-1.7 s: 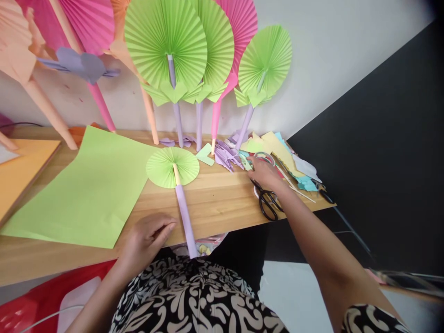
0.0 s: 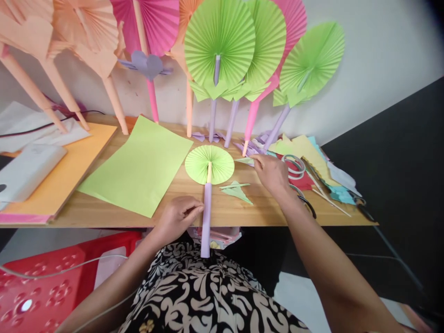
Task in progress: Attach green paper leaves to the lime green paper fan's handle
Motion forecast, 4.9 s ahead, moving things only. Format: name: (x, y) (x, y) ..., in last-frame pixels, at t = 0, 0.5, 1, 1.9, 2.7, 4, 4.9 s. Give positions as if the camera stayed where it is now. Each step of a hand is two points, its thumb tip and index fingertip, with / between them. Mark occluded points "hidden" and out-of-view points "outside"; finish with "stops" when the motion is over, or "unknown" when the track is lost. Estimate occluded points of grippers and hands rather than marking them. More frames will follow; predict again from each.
V-shaped folded green paper: (246, 161) (245, 166) (253, 164) (267, 177) (250, 165) stops
black scissors: (304, 201) (304, 201) (304, 201) (304, 201) (304, 201) (304, 201) (322, 208)
thin white tape roll: (295, 193) (295, 193) (295, 193) (295, 193) (295, 193) (295, 193) (288, 200)
left hand: (203, 206)/(204, 214) (218, 246)/(219, 222) (217, 236)/(219, 218) (210, 221)/(212, 216) (208, 222)/(213, 218) (208, 226)/(213, 225) (226, 205)/(234, 204)
right hand: (257, 161)/(249, 156) (256, 167)/(247, 161) (265, 167)/(261, 159) (277, 187)/(280, 182) (262, 173)/(260, 168) (263, 198)/(255, 195) (298, 212)/(296, 196)

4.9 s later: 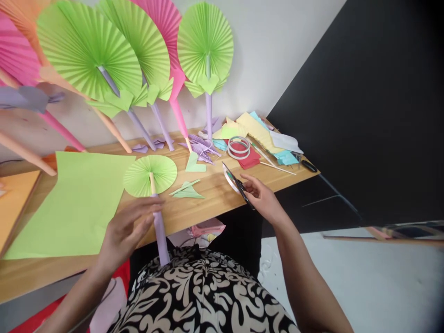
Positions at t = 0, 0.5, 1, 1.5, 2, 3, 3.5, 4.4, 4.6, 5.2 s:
black scissors: (239, 187) (230, 199) (226, 198) (209, 226) (216, 191) (206, 206) (218, 203) (248, 209) (233, 225) (225, 221)
thin white tape roll: (232, 182) (207, 186) (195, 200) (181, 185) (190, 179) (197, 212) (204, 209) (217, 186) (220, 181) (220, 181)
left hand: (156, 216)/(165, 212) (208, 178)/(208, 175) (202, 189)/(198, 193) (177, 171)/(184, 175) (186, 179)/(191, 176) (180, 179)/(180, 169) (186, 184)/(186, 198) (202, 200)/(205, 203) (204, 199)/(204, 204) (206, 201)/(206, 201)
right hand: (239, 192)/(238, 176) (230, 204)/(226, 185) (232, 202)/(228, 183) (219, 214)/(201, 212) (209, 188)/(218, 171) (204, 204)/(204, 186) (218, 201)/(216, 183) (238, 209)/(236, 198) (228, 224)/(220, 223) (218, 219)/(211, 223)

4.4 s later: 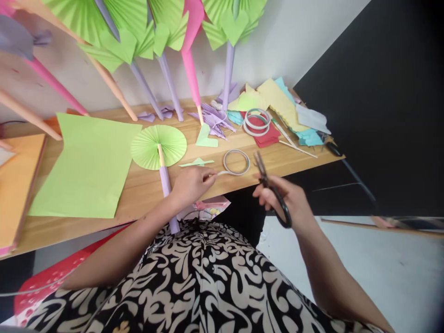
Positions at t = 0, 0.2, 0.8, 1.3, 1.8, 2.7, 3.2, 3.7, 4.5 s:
small lime green paper fan with purple handle: (163, 167) (163, 167) (163, 167) (163, 167) (163, 167) (163, 167) (163, 167) (163, 167) (152, 163)
black scissors: (271, 190) (249, 204) (242, 199) (242, 197) (239, 197) (244, 188) (232, 168) (236, 174) (236, 174)
short piece of white tape: hidden hidden hidden hidden hidden (215, 178) (210, 175) (230, 153) (187, 175)
left hand: (214, 176)/(216, 180) (216, 176)/(216, 181) (220, 177)/(218, 178) (216, 178)/(216, 181) (214, 179)/(219, 181) (210, 183)/(214, 182) (203, 183)/(206, 180) (179, 186)/(188, 179) (145, 181)/(150, 170)
right hand: (255, 188)/(251, 177) (241, 202)/(231, 201) (231, 197)/(222, 200) (232, 194)/(222, 198) (230, 195)/(220, 200) (233, 185)/(230, 188) (232, 172)/(228, 167) (229, 156)/(231, 160) (191, 175)/(194, 178)

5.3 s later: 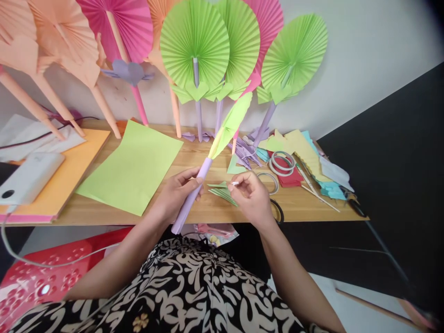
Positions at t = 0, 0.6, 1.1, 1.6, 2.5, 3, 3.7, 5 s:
small lime green paper fan with purple handle: (209, 159) (219, 159) (213, 155) (188, 145) (216, 161) (225, 164) (226, 164) (222, 163)
short piece of white tape: (235, 183) (231, 179) (221, 187) (213, 172) (233, 179) (228, 173) (227, 169) (221, 168)
left hand: (205, 178)/(207, 170) (214, 178)/(218, 171) (223, 183)/(220, 163) (217, 172)/(209, 154) (211, 168)/(220, 178) (223, 178)/(226, 167) (226, 177)/(232, 170) (225, 175)/(224, 185)
right hand: (229, 185)/(234, 186) (227, 180)/(232, 181) (220, 186)/(225, 152) (237, 178)/(240, 164) (245, 178)/(244, 183) (245, 179)/(240, 185) (245, 171)/(236, 170) (245, 172)/(241, 174)

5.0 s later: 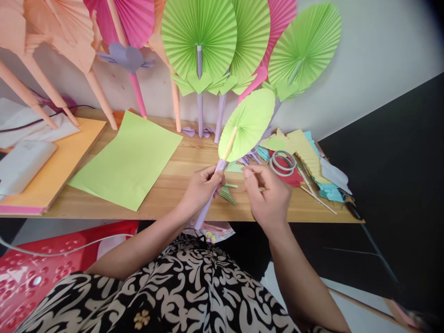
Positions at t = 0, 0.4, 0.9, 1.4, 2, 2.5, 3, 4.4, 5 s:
small lime green paper fan with purple handle: (223, 160) (226, 165) (219, 164) (184, 162) (187, 169) stops
black scissors: (257, 211) (257, 211) (257, 211) (265, 201) (261, 203) (266, 207) (294, 241) (319, 246) (309, 231)
thin white tape roll: (268, 182) (268, 182) (268, 182) (268, 182) (268, 182) (268, 182) (276, 188) (276, 200) (276, 213)
left hand: (225, 172)/(224, 183) (230, 176)/(225, 188) (218, 171)/(222, 182) (184, 168)/(180, 161) (245, 181)/(243, 183) (249, 180)/(248, 184) (268, 187)/(265, 190) (283, 197)/(274, 195) (280, 202)/(271, 202)
right hand: (246, 171)/(242, 173) (224, 171)/(231, 182) (220, 174)/(222, 177) (259, 210)/(255, 213) (264, 211)/(261, 199) (263, 214)/(260, 200) (293, 255)/(267, 225) (300, 250)/(292, 224) (282, 223)/(292, 204)

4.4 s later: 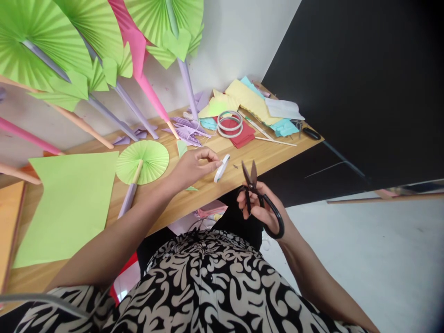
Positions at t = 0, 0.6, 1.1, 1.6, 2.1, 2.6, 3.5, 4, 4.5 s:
black scissors: (257, 196) (252, 184) (265, 180) (244, 205) (244, 202) (241, 200) (251, 170) (224, 215) (231, 166)
thin white tape roll: (222, 168) (227, 181) (220, 177) (214, 179) (228, 183) (226, 183) (201, 176) (193, 167) (184, 171)
left hand: (222, 163)/(216, 165) (217, 171)/(212, 175) (219, 176)/(218, 181) (219, 177)/(217, 184) (220, 184)/(216, 190) (218, 182)/(214, 187) (186, 174)/(185, 180) (186, 176)/(186, 185) (176, 179)/(172, 185)
right hand: (251, 206)/(244, 184) (236, 187)/(240, 163) (249, 181)/(253, 164) (239, 208)/(223, 203) (240, 206)/(222, 199) (235, 205)/(220, 199) (239, 185)/(241, 162) (245, 234)/(209, 211) (232, 160)/(229, 149)

